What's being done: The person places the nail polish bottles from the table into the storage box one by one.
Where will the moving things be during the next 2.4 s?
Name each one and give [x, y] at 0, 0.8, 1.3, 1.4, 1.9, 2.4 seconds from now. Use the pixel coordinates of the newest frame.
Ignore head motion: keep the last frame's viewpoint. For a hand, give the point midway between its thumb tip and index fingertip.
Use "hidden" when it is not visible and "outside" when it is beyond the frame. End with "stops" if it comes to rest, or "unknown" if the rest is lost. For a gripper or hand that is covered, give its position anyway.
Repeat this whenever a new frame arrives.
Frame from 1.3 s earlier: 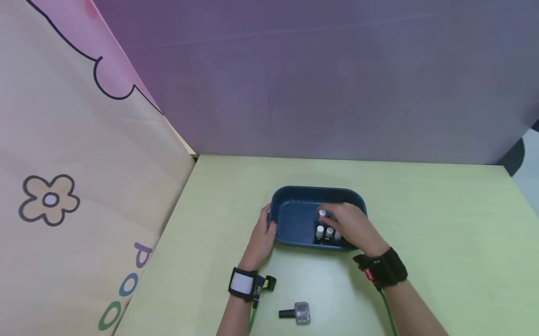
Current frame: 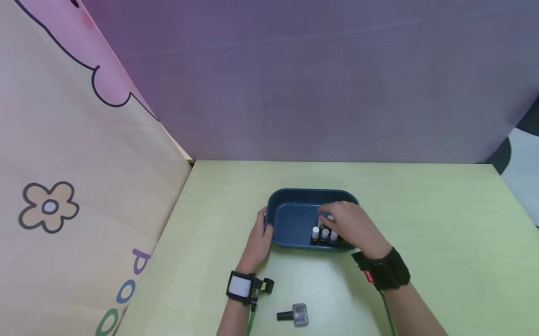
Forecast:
right hand: [319, 217] [290, 267] [282, 302] [281, 310] [284, 320] [286, 315]

